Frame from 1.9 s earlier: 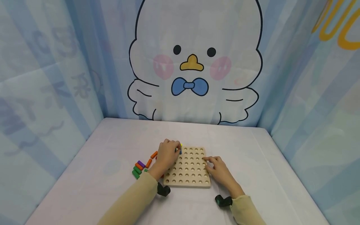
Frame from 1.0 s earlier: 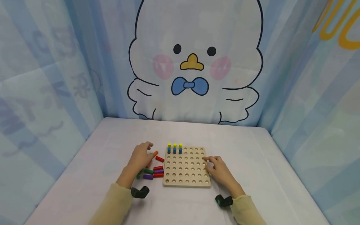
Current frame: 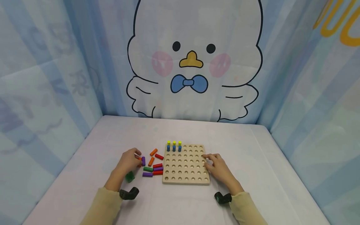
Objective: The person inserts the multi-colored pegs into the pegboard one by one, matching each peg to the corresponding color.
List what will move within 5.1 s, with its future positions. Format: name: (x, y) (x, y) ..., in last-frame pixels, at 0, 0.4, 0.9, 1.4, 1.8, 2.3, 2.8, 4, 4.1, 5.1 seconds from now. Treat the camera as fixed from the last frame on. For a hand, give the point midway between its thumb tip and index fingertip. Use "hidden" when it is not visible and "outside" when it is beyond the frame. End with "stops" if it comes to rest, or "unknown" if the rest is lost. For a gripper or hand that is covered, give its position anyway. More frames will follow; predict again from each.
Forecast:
orange peg: (139, 158) (140, 157) (153, 153) (166, 150) (168, 151) stops
orange peg: (151, 161) (151, 161) (151, 161) (151, 161) (151, 161) (151, 161) (151, 161) (151, 161) (151, 161) (157, 149)
left hand: (142, 159) (143, 158) (160, 152) (169, 149) (171, 150) (171, 151) (171, 152) (141, 164) (145, 161) (162, 150)

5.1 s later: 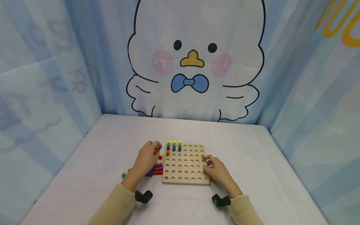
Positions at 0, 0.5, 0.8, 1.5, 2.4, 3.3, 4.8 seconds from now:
orange peg: (157, 149) (170, 151) (173, 153) stops
red peg: (157, 173) (157, 173) (157, 173) hidden (160, 172) (167, 161) (164, 147)
left hand: (162, 150) (172, 147) (174, 150) (174, 153) (165, 172) (172, 162) (166, 140)

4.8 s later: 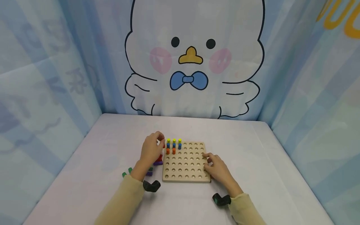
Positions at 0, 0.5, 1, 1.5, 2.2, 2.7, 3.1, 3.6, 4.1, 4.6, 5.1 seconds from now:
orange peg: (154, 150) (154, 150) (158, 148) (168, 142) (179, 152) stops
red peg: (163, 146) (158, 147) (153, 148) (148, 150) (148, 150) (148, 150) (148, 150) (149, 149) (150, 148) (151, 147) (161, 150)
left hand: (165, 139) (155, 146) (161, 148) (172, 141) (181, 148) (180, 149) (179, 149) (163, 142) (153, 150) (155, 149) (165, 150)

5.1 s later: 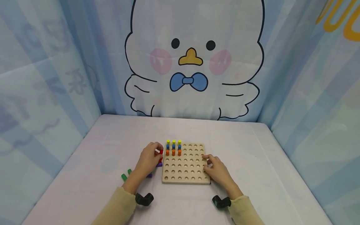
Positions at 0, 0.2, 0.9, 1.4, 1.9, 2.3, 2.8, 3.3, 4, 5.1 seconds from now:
red peg: (161, 151) (165, 156) stops
red peg: hidden hidden hidden hidden hidden (158, 161) (157, 160) (160, 155) (172, 157) (173, 155)
left hand: (165, 152) (168, 153) (169, 154) (169, 156) (165, 159) (163, 161) (163, 160) (166, 154) (173, 151) (175, 154)

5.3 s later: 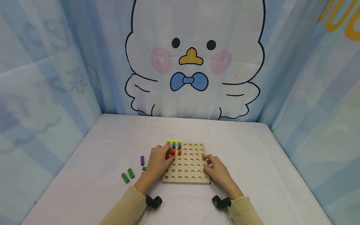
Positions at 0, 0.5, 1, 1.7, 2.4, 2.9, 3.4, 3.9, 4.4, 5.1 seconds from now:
red peg: (161, 154) (161, 154) (161, 154) (159, 154) (161, 151) (168, 149) (178, 156) stops
left hand: (176, 154) (175, 155) (165, 153) (162, 154) (165, 150) (172, 148) (179, 152) (181, 153) (180, 154) (165, 155)

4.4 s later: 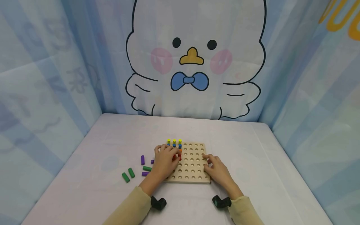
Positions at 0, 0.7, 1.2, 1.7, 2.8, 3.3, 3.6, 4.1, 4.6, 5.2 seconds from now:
purple peg: (145, 174) (145, 174) (145, 174) (149, 176) (162, 163) (166, 163) stops
left hand: (181, 154) (165, 155) (150, 170) (152, 176) (166, 160) (168, 159) (169, 161) (167, 160) (155, 156) (162, 162)

